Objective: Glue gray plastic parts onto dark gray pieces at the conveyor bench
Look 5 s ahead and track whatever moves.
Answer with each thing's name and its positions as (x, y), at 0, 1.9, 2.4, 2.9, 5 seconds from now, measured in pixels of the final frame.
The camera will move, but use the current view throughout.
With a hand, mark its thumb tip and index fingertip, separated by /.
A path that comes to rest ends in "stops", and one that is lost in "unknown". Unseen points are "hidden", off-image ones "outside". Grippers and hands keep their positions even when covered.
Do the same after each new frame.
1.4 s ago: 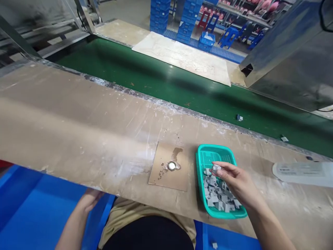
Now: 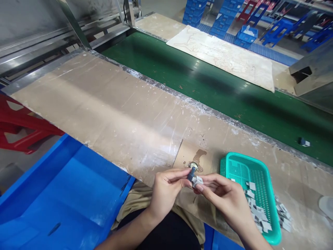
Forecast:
light gray plastic part: (198, 181) (282, 126) stops
dark gray plastic piece: (192, 174) (280, 128) stops
light gray plastic part: hidden (243, 176) (203, 166) (198, 168) (282, 141)
dark gray plastic piece: hidden hidden hidden (128, 187) (281, 138)
right hand: (197, 186)/(196, 181) (243, 176)/(239, 173) (205, 171)/(202, 163) (202, 171)/(198, 165) (247, 187)/(240, 180)

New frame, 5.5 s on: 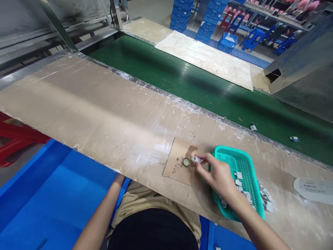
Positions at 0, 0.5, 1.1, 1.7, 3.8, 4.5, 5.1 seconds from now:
light gray plastic part: (197, 159) (185, 161) (188, 168) (182, 171) (253, 123) stops
dark gray plastic piece: hidden hidden (166, 167) (180, 172) hidden hidden hidden
light gray plastic part: hidden hidden hidden hidden (214, 165) (186, 159) (190, 167)
dark gray plastic piece: hidden hidden hidden hidden hidden (107, 184) (183, 169)
right hand: (198, 164)/(196, 159) (191, 165)/(188, 162) (192, 171)/(192, 168) (189, 181)/(188, 177) (213, 169)/(211, 163) (191, 163)/(187, 158) (198, 174)/(201, 169)

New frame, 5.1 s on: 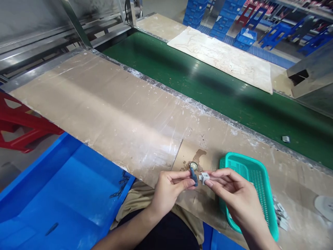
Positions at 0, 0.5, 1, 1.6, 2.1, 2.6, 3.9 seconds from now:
light gray plastic part: (204, 178) (208, 158) (271, 117) stops
dark gray plastic piece: (194, 176) (203, 158) (252, 117) stops
light gray plastic part: hidden hidden hidden hidden (233, 174) (200, 168) (196, 184)
left hand: (198, 182)/(195, 172) (193, 174)/(191, 158) (103, 168)/(98, 162) (134, 166)/(136, 165) unknown
right hand: (207, 181)/(211, 177) (210, 160)/(211, 155) (258, 128)/(257, 126) (259, 187)/(248, 186) (229, 176)/(225, 170) (199, 169)/(194, 165) (195, 189)/(198, 182)

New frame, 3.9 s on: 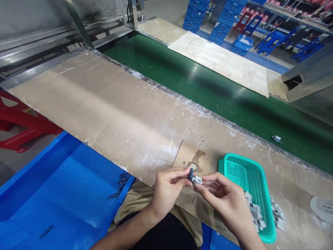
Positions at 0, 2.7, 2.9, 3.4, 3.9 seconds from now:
light gray plastic part: (198, 181) (281, 131) stops
dark gray plastic piece: (191, 175) (280, 132) stops
light gray plastic part: hidden (204, 165) (198, 166) (207, 179) (202, 184)
dark gray plastic piece: hidden hidden (116, 182) (176, 176) (196, 181)
left hand: (193, 180)/(192, 168) (129, 163)/(131, 162) (118, 181)/(118, 178) (177, 180)/(176, 172) (200, 188)/(195, 179)
right hand: (195, 188)/(198, 182) (203, 167)/(196, 162) (199, 169)/(195, 166) (207, 182)/(206, 176) (202, 189)/(202, 183)

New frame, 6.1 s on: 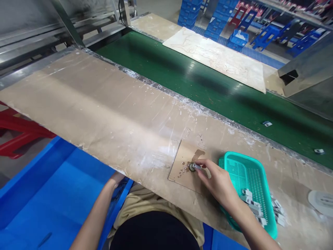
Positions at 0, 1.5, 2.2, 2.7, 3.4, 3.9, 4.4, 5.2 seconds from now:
light gray plastic part: (196, 167) (194, 186) (252, 118) (277, 126) stops
dark gray plastic piece: hidden (188, 186) (249, 116) (273, 126) stops
light gray plastic part: hidden hidden hidden hidden (250, 182) (213, 171) (195, 168) (197, 176)
dark gray plastic piece: hidden hidden hidden hidden hidden (117, 182) (152, 189) (193, 176)
right hand: (199, 169)/(194, 164) (195, 187)/(200, 186) (244, 120)/(249, 119) (253, 181)/(256, 183) (243, 184)/(241, 178) (212, 174)/(209, 164) (200, 172)/(196, 166) (199, 182)/(196, 173)

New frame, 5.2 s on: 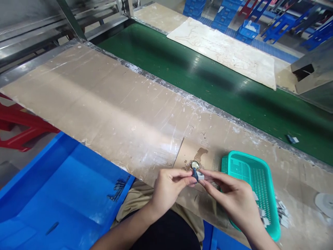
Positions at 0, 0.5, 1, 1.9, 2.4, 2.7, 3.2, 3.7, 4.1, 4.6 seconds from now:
light gray plastic part: (200, 176) (291, 142) stops
dark gray plastic piece: (195, 174) (254, 114) hidden hidden hidden hidden hidden hidden hidden hidden
light gray plastic part: hidden hidden hidden (222, 177) (198, 170) (202, 183) (196, 187) (270, 128) stops
dark gray plastic piece: hidden hidden hidden (124, 191) (146, 195) (178, 183) (192, 178) (269, 129) stops
left hand: (198, 178)/(196, 173) (112, 164)/(113, 165) unknown
right hand: (202, 181)/(199, 172) (260, 121)/(261, 117) (253, 195)/(242, 185) (220, 178)/(215, 170) (202, 170)/(198, 165) (205, 183)/(203, 174) (199, 187)/(197, 177) (257, 121)/(258, 120) (263, 164)/(261, 160) (229, 189)/(227, 188)

